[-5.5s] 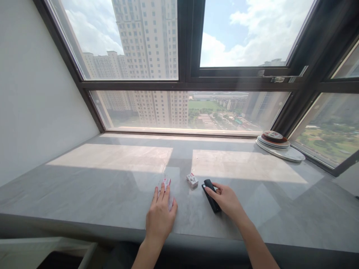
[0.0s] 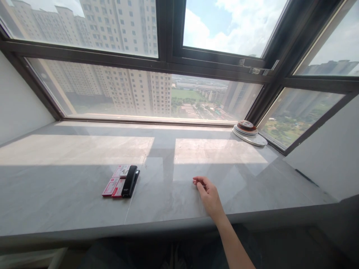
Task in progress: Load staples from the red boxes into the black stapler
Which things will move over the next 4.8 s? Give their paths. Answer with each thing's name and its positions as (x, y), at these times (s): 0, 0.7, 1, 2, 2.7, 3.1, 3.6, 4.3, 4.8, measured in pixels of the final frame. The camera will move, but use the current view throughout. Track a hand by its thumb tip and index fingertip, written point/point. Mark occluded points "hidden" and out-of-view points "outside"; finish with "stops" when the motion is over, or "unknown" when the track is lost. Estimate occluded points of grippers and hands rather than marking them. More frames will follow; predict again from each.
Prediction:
black stapler: (131, 182) (131, 182) (131, 182) (152, 173) (182, 173) stops
red staple box: (118, 188) (118, 188) (118, 188) (118, 188) (118, 188) (120, 187) (175, 194) (173, 194) (180, 192)
right hand: (198, 182)/(194, 180) (198, 182)/(194, 180) (196, 183)/(192, 180) (154, 178)/(148, 166) (199, 163)/(193, 160) (214, 181)/(216, 175) (181, 189)/(182, 195) (180, 192)/(178, 194) (193, 191)/(191, 186)

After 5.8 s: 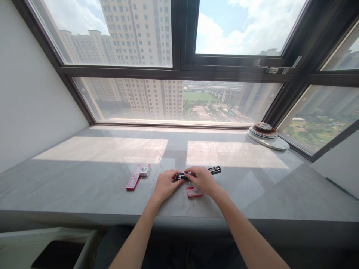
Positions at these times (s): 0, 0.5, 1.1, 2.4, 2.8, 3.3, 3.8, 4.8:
black stapler: (195, 175) (195, 175) (196, 174) (209, 180) (198, 185) stops
red staple box: (194, 192) (194, 192) (194, 192) (197, 194) (192, 192) (199, 202) stops
red staple box: (133, 182) (133, 182) (133, 182) (133, 182) (133, 182) (142, 184) (163, 194) (205, 203)
red staple box: (138, 170) (138, 170) (138, 170) (138, 170) (138, 170) (138, 170) (138, 170) (140, 180)
left hand: (183, 180)/(183, 176) (183, 181)/(182, 176) (182, 180)/(183, 175) (188, 197)/(201, 188) (194, 199)/(191, 189) (145, 184)/(141, 176) (170, 202)/(165, 184) (146, 184)/(145, 174)
right hand: (187, 175)/(185, 173) (188, 176)/(186, 171) (212, 168)/(210, 164) (208, 176)/(206, 174) (199, 180)/(196, 178) (203, 181)/(200, 179) stops

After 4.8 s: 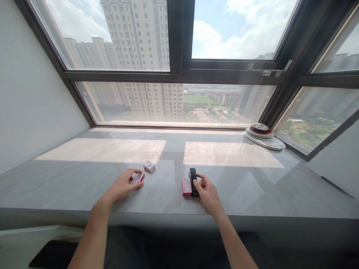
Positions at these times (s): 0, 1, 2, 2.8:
red staple box: (137, 178) (180, 182) (186, 186) (186, 186)
small white box: (149, 167) (149, 167) (151, 168) (185, 171)
left hand: (142, 182)/(142, 173) (180, 191)/(180, 176) (154, 170)/(150, 163) (187, 173)/(188, 170)
right hand: (196, 180)/(196, 177) (196, 180)/(196, 177) (202, 180)/(198, 178) (190, 198)/(190, 185)

